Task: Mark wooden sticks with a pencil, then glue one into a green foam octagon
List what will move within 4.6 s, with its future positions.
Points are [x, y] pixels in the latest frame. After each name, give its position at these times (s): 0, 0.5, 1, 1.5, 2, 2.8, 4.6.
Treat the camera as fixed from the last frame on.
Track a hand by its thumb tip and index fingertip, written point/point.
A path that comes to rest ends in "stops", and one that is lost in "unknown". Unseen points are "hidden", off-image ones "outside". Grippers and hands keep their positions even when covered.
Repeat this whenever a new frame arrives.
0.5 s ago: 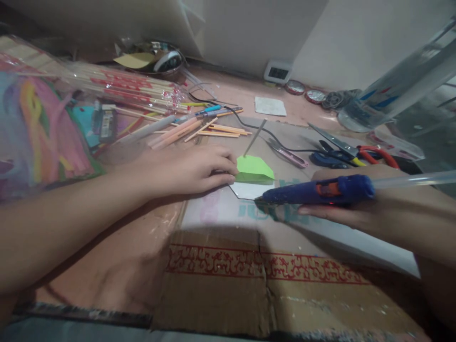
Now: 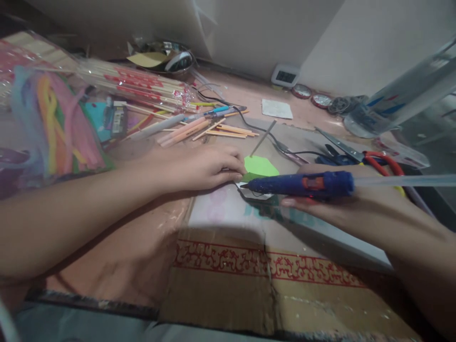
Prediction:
blue hot glue gun: [303, 185] [303, 187] [359, 176] [311, 185] [308, 183] [302, 183] [366, 172]
right hand: [278, 200]/[287, 196] [280, 203]/[290, 199] [311, 194]/[308, 175] [284, 200]/[292, 193] [286, 194]/[298, 197] [277, 197]/[289, 197] [338, 189]/[330, 180]

